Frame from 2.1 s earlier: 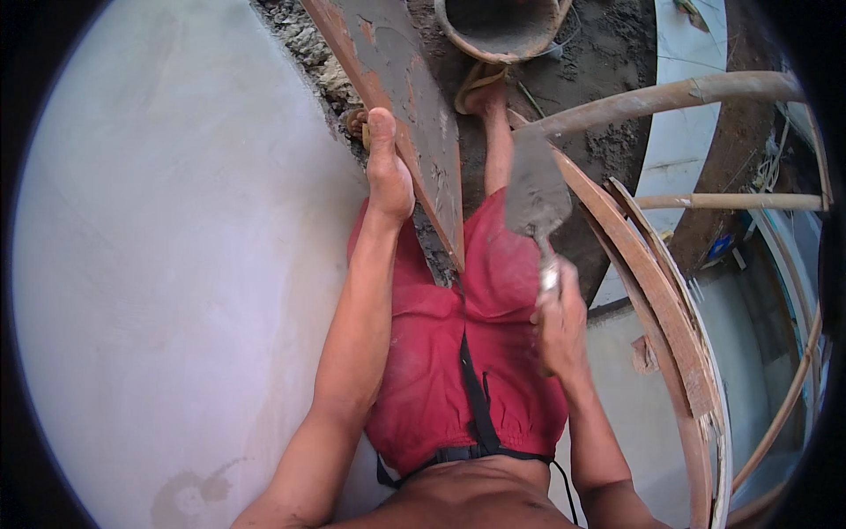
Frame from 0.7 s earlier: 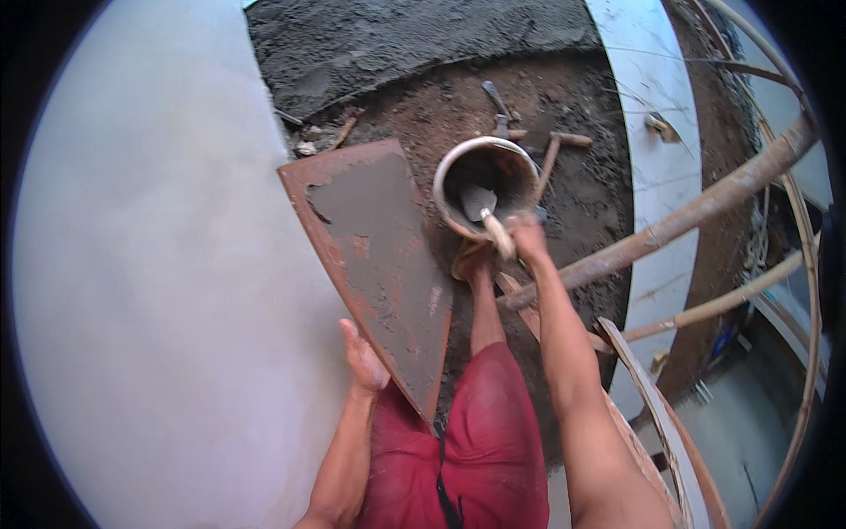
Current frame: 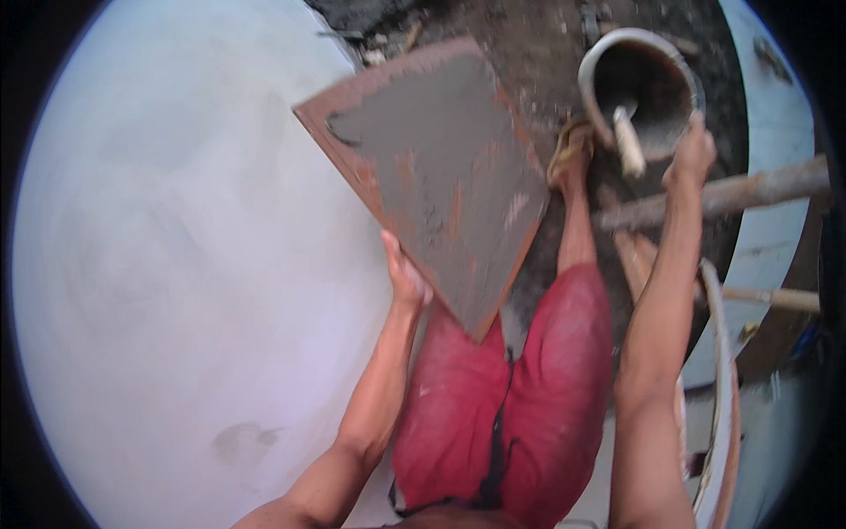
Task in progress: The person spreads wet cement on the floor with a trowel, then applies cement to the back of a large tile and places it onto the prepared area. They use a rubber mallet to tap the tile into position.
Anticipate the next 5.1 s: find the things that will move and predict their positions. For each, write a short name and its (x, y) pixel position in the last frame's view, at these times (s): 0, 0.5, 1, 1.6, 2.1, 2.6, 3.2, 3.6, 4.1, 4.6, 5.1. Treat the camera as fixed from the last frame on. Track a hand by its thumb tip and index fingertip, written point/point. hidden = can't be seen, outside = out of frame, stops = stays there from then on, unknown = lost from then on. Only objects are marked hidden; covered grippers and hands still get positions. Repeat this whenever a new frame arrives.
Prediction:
large white marble-pattern tile: (434, 172) (444, 188) (447, 174) (461, 154) (455, 160) (435, 113) (551, 3) hidden outside hidden hidden
steel trowel with pale wooden handle: (624, 126) (667, 133) (699, 141) (703, 133) stops
orange and white cement bucket: (641, 93) (683, 111) (713, 128) (698, 96) stops
left hand: (381, 235)/(411, 207) (374, 231)/(402, 206) (375, 234)/(399, 210) (289, 75)/(318, 46) (326, 55)/(366, 54) (295, 3)/outside outside outside outside outside outside

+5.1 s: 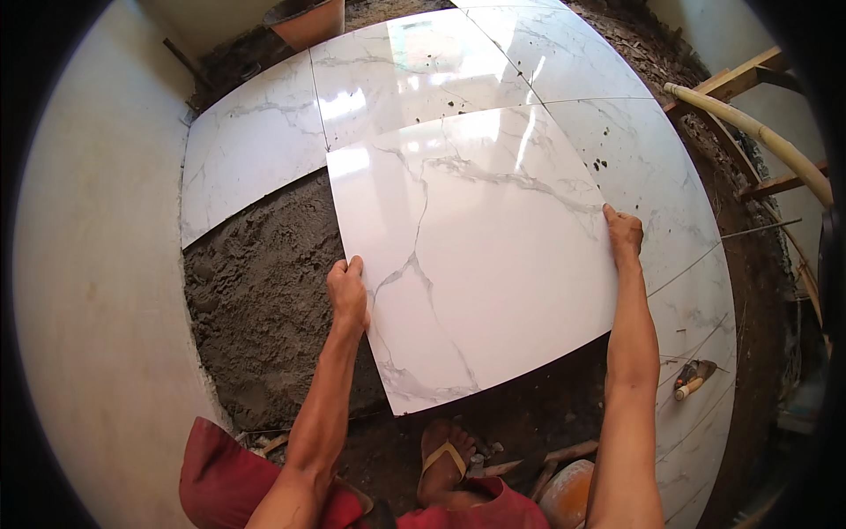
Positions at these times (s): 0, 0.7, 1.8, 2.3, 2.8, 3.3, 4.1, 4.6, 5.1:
large white marble-pattern tile: (469, 249) (482, 245) (476, 264) (478, 247) stops
rubber mallet with wooden handle: (531, 493) (531, 493) (531, 493) (531, 493) (531, 493) (536, 489) hidden hidden (597, 239)
left hand: (355, 255)/(364, 263) (372, 262)/(379, 267) (367, 266)/(360, 261) (491, 322)/(491, 260) (514, 366)/(546, 324) (418, 412)/(461, 352) (477, 283)/(475, 237) (475, 257)/(460, 202) (473, 258)/(459, 202)

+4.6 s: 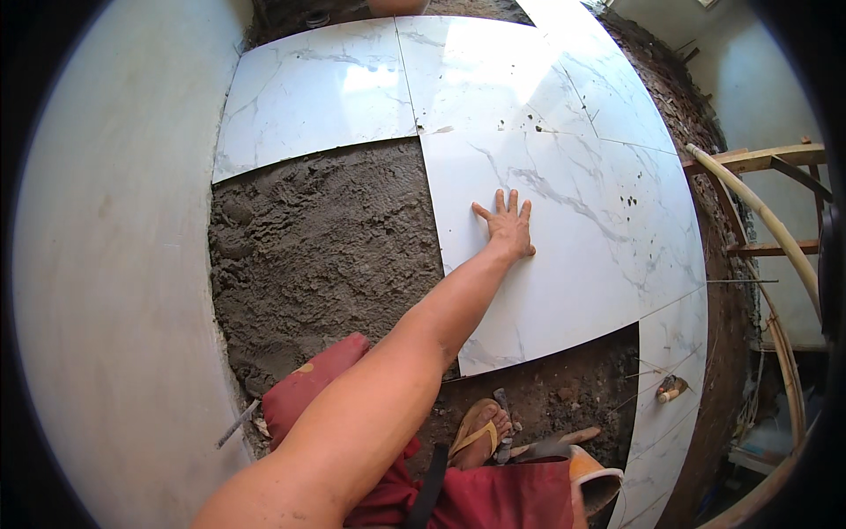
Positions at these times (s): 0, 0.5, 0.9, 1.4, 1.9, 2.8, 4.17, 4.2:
rubber mallet with wooden handle: hidden (636, 259) (659, 228) (641, 211) (623, 209) (637, 209) (565, 245) (558, 257)
left hand: (532, 252)/(527, 202) (531, 252)/(526, 201) (520, 252)/(516, 200) (522, 254)/(522, 201) (551, 259)/(556, 204) (546, 260)/(552, 206) (442, 244)/(451, 179) (443, 243)/(452, 178)
right hand: (565, 473)/(562, 465) (622, 271)/(610, 268) (636, 236)/(628, 232) (613, 231)/(630, 229) (610, 231)/(623, 227) (612, 234)/(610, 238) (540, 286)/(543, 283) (538, 292)/(541, 289)

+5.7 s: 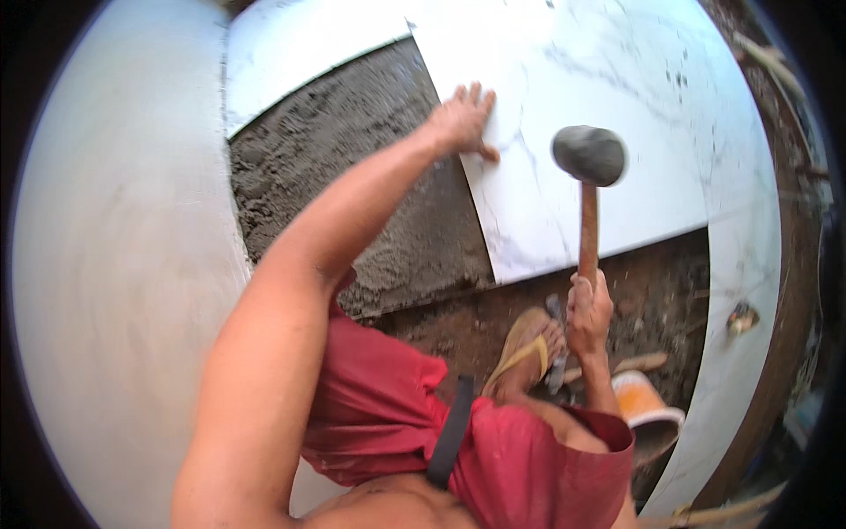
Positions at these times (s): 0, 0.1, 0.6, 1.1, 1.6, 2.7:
rubber mallet with wooden handle: (588, 222) (637, 188) (659, 99) (665, 82) (662, 88) (679, 103)
left hand: (496, 155)/(488, 87) (495, 142)/(484, 77) (481, 123)/(464, 63) (486, 117)/(473, 61) (558, 143)/(562, 80) (569, 121)/(578, 70)
right hand: (583, 278)/(580, 273) (611, 253)/(595, 246) (622, 137)/(603, 143) (653, 120)/(637, 128) (651, 116)/(646, 122) (685, 114)/(675, 117)

